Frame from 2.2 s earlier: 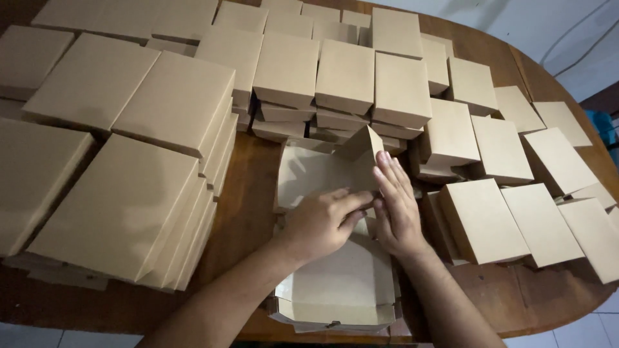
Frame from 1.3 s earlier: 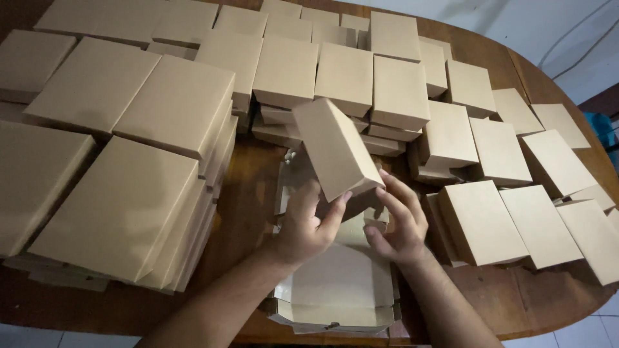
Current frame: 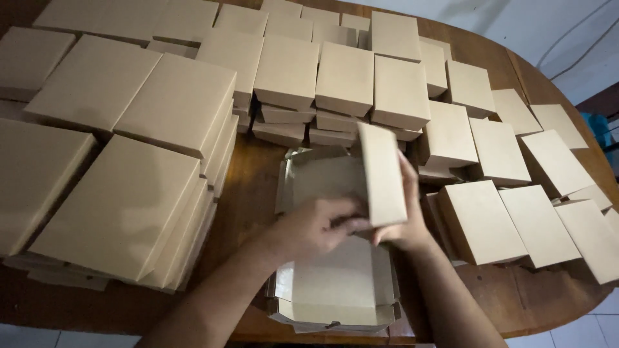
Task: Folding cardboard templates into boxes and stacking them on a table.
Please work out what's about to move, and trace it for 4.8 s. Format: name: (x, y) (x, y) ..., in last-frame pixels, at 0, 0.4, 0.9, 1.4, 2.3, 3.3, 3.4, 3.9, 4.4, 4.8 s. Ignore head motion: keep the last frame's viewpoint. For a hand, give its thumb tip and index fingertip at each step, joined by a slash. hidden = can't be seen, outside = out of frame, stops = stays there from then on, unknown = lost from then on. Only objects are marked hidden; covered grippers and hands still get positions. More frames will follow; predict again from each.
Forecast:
small brown cardboard box: (372, 176) (357, 179) (364, 154) (374, 158) (354, 188) (360, 189) (359, 186) (348, 194) (342, 190) (347, 175)
left hand: (360, 230)/(364, 235) (347, 225)/(371, 229) (331, 176)/(315, 126) (356, 201)/(332, 135) (342, 179)/(335, 160) (339, 180)/(340, 166) (327, 172)/(335, 158) (336, 174)/(337, 157) (330, 165)/(331, 153) (343, 193)/(314, 142)
right hand: (372, 247)/(404, 151) (441, 205)/(419, 140) (367, 210)/(406, 149) (384, 196)/(416, 152) (378, 201)/(366, 168) (380, 194)/(370, 169) (392, 181)/(369, 171) (390, 195)/(377, 189) (358, 223)/(351, 175) (372, 200)/(361, 165)

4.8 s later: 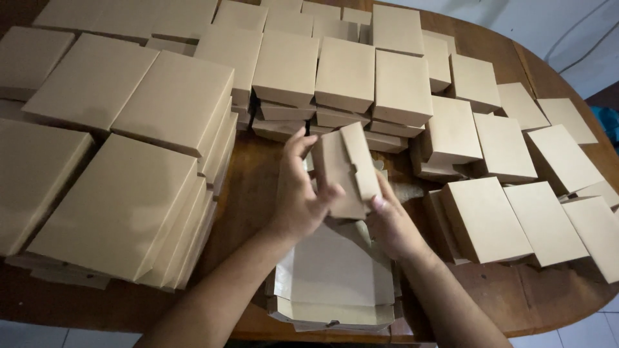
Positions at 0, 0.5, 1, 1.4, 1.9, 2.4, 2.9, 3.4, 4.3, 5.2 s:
small brown cardboard box: (346, 172) (353, 172) (353, 170) (351, 165) (365, 142) (372, 9) (345, 19) (346, 12) (340, 10) (346, 18)
left hand: (342, 190)/(313, 139) (362, 201)/(351, 160) (363, 217)/(363, 165) (377, 233)/(337, 136) (335, 206)/(328, 127) (313, 160)/(316, 165) (313, 158)/(313, 168) (315, 160)/(315, 169) (315, 161)/(315, 167) (298, 162)/(297, 145)
right hand: (373, 198)/(362, 162) (390, 186)/(351, 185) (384, 187)/(363, 156) (360, 218)/(364, 161) (381, 184)/(403, 151) (404, 18)/(410, 21) outside (330, 22)/(335, 18) (322, 21)/(336, 23) (372, 176)/(383, 150)

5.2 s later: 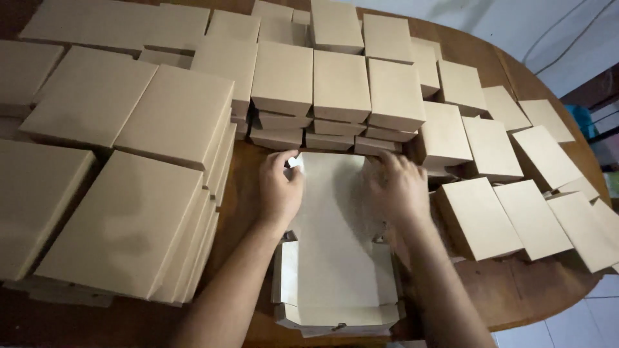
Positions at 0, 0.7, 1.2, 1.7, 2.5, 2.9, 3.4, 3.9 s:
flat cardboard box template: (337, 238) (343, 235) (362, 237) (348, 257) (343, 249) (348, 252) stops
left hand: (298, 169)/(295, 152) (309, 161)/(301, 153) (324, 173)/(297, 139) (317, 199)/(312, 165) (316, 193)/(300, 160) (316, 196)/(299, 169) (315, 195)/(297, 173) (313, 196)/(297, 174)
right hand: (370, 179)/(379, 154) (395, 168)/(400, 153) (402, 167)/(400, 160) (387, 185)/(384, 174) (372, 174)/(371, 163) (370, 177)/(371, 162) (362, 175)/(372, 165) (363, 180)/(371, 166)

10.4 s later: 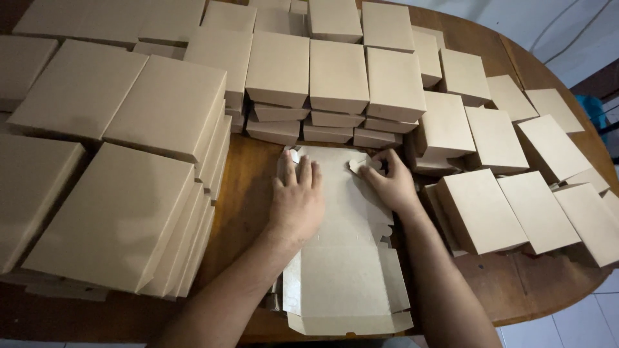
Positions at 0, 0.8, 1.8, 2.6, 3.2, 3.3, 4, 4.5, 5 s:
left hand: (313, 194)/(315, 167) (313, 192)/(317, 171) (314, 192)/(318, 171) (315, 191)/(317, 170) (314, 194)/(319, 170) (314, 194)/(319, 171) (314, 195)/(319, 169) (319, 183)/(309, 155) (307, 170)/(305, 163)
right hand: (364, 166)/(374, 160) (363, 172)/(374, 159) (360, 168)/(373, 160) (363, 171)/(373, 160) (361, 168)/(372, 160) (364, 171)/(372, 160) (363, 168)/(373, 160) (364, 163)/(376, 157) (371, 177)/(379, 164)

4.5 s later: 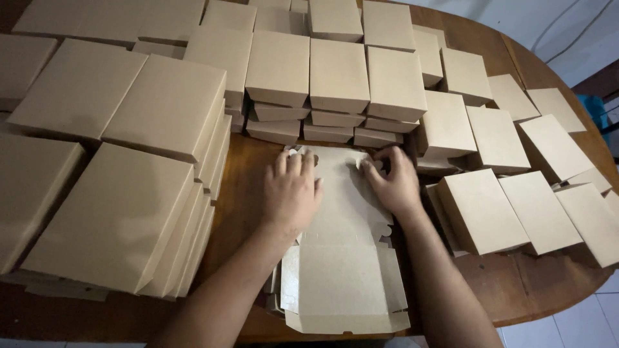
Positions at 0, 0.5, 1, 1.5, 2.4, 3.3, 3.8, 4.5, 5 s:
left hand: (319, 183)/(310, 155) (308, 169)/(305, 163) (304, 174)/(308, 162) (311, 191)/(309, 192) (331, 205)/(327, 201) (313, 192)/(310, 191) (331, 203)/(325, 199) (329, 198)/(321, 195) (320, 189)/(313, 188)
right hand: (365, 163)/(376, 156) (372, 177)/(379, 164) (379, 180)/(379, 168) (361, 190)/(360, 180) (337, 198)/(336, 188) (353, 188)/(354, 184) (340, 198)/(339, 186) (338, 196)/(337, 185) (348, 189)/(350, 180)

